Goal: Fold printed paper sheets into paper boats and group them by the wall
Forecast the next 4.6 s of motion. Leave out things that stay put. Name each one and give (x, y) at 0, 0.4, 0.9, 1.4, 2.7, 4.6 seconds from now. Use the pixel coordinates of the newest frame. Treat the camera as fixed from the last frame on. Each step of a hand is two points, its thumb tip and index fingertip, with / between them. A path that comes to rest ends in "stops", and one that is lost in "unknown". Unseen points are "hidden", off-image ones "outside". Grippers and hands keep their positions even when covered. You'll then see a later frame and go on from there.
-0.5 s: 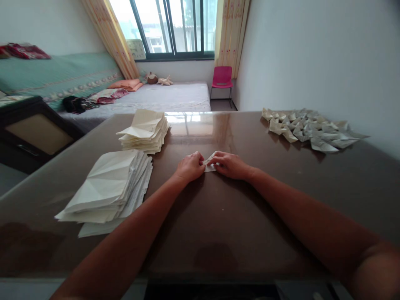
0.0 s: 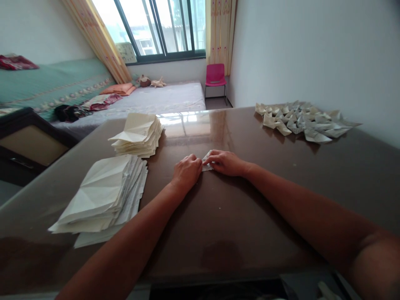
folded printed paper sheet: (207, 163) (207, 163) (209, 163) (223, 161) (215, 158) (217, 161)
left hand: (202, 165)/(200, 168) (199, 173)/(202, 170) (200, 174)/(203, 172) (216, 165)/(220, 165) (221, 165)/(222, 165) (211, 173)/(215, 166)
right hand: (213, 165)/(204, 165) (212, 166)/(200, 165) (218, 161)/(206, 159) (230, 154)/(230, 155) (231, 153)/(232, 156) (234, 168)/(229, 167)

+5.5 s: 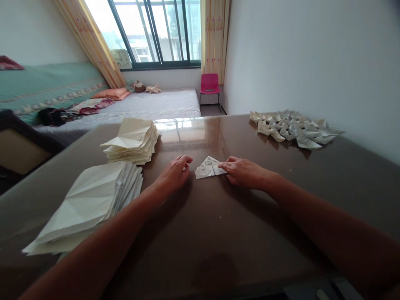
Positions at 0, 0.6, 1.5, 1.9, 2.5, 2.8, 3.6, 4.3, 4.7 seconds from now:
left hand: (188, 169)/(194, 163) (198, 179)/(200, 178) (199, 167)/(197, 173) (200, 169)/(197, 172) (199, 166)/(195, 172) (200, 167)/(194, 172) (208, 175)/(217, 170) (203, 177)/(210, 171) (193, 176)/(197, 173)
right hand: (228, 176)/(220, 171) (227, 170)/(214, 162) (226, 163)/(223, 162) (229, 170)/(226, 166) (227, 164)/(227, 164) (227, 165)/(227, 165) (226, 163)/(225, 162) (230, 174)/(224, 169) (232, 173)/(229, 173)

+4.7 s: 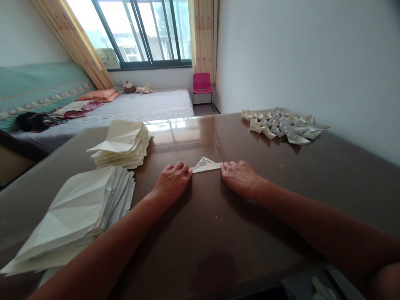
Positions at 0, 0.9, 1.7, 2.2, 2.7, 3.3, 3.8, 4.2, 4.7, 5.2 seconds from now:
folded printed paper sheet: (206, 165) (206, 165) (208, 168) (204, 173) (211, 169) (213, 170) (207, 161) (208, 165) stops
left hand: (187, 177)/(192, 173) (196, 178)/(202, 173) (208, 170)/(211, 161) (210, 164)/(209, 164) (215, 163)/(216, 160) (217, 167)/(214, 167) (198, 151)/(195, 162) (196, 166)/(196, 168) (202, 167)/(203, 165) (203, 169)/(205, 169)
right hand: (226, 172)/(223, 171) (222, 171)/(220, 170) (221, 167)/(219, 167) (218, 166)/(217, 165) (219, 164)/(218, 165) (218, 168)/(221, 171) (222, 168)/(223, 170) (219, 163)/(219, 159) (211, 168)/(212, 168) (212, 167)/(212, 167)

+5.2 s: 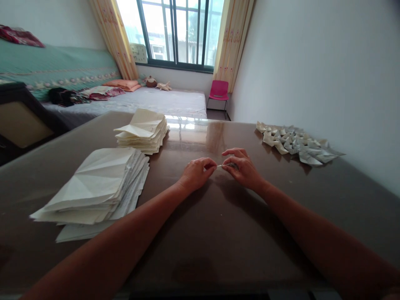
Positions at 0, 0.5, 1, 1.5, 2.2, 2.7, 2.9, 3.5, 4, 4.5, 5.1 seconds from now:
folded printed paper sheet: (219, 167) (218, 168) (219, 170) (219, 174) (219, 167) (217, 165) (218, 166) (223, 172) (221, 173) (220, 176) (221, 177)
left hand: (215, 167)/(216, 168) (211, 168)/(214, 169) (216, 169)/(216, 171) (216, 172)/(214, 174) (211, 169)/(209, 176) (222, 169)/(222, 168) (222, 168)/(223, 166) (220, 172)/(224, 166) (216, 172)/(220, 165) (209, 175)/(214, 172) (216, 177)/(223, 175)
right hand: (224, 167)/(224, 167) (225, 167)/(225, 167) (223, 169)/(222, 167) (219, 172)/(219, 173) (222, 175)/(218, 166) (221, 170)/(218, 165) (219, 174)/(217, 164) (223, 172)/(221, 166) (221, 172)/(222, 164) (228, 175)/(224, 172) (230, 178)/(224, 177)

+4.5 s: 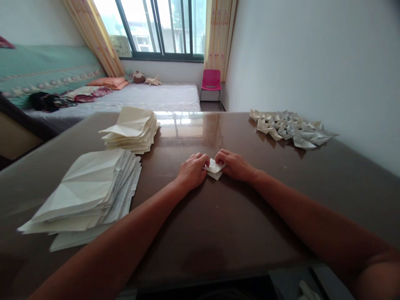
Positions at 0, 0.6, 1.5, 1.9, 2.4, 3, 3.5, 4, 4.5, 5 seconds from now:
left hand: (203, 169)/(208, 166) (209, 171)/(217, 168) (210, 175)/(216, 175) (211, 176)/(217, 175) (211, 175)/(216, 174) (211, 171)/(214, 170) (208, 171)/(211, 171) (206, 165)/(206, 162) (207, 165)/(207, 163) (210, 172)/(215, 170)
right hand: (222, 167)/(218, 165) (223, 170)/(218, 170) (224, 171)/(217, 171) (224, 170)/(211, 164) (222, 180)/(213, 165) (224, 173)/(219, 170) (222, 168)/(219, 169) (219, 164)/(219, 164) stops

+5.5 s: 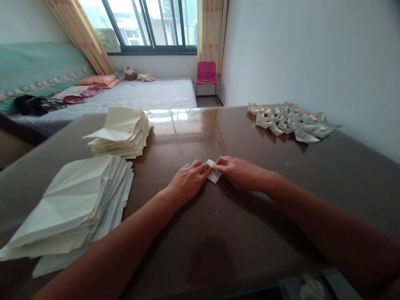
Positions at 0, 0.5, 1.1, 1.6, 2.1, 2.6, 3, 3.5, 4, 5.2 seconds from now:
folded printed paper sheet: (213, 172) (212, 171) (211, 171) (211, 170) (209, 175) (203, 165) (206, 161) (207, 165) (211, 167) (212, 165)
left hand: (207, 178)/(214, 171) (193, 176)/(204, 173) (196, 176)/(204, 174) (204, 173)/(201, 176) (206, 170)/(207, 163) (200, 162)/(194, 161) (206, 164)/(199, 159) (202, 165)/(204, 162) (205, 172)/(208, 173) (207, 167)/(212, 162)
right hand: (223, 172)/(211, 170) (226, 175)/(220, 170) (219, 175)/(208, 168) (218, 164)/(221, 163) (215, 170)/(214, 171) (210, 163)/(214, 166) (211, 167)/(211, 164) (213, 166)/(211, 165) (221, 171)/(217, 172) (219, 166)/(218, 166)

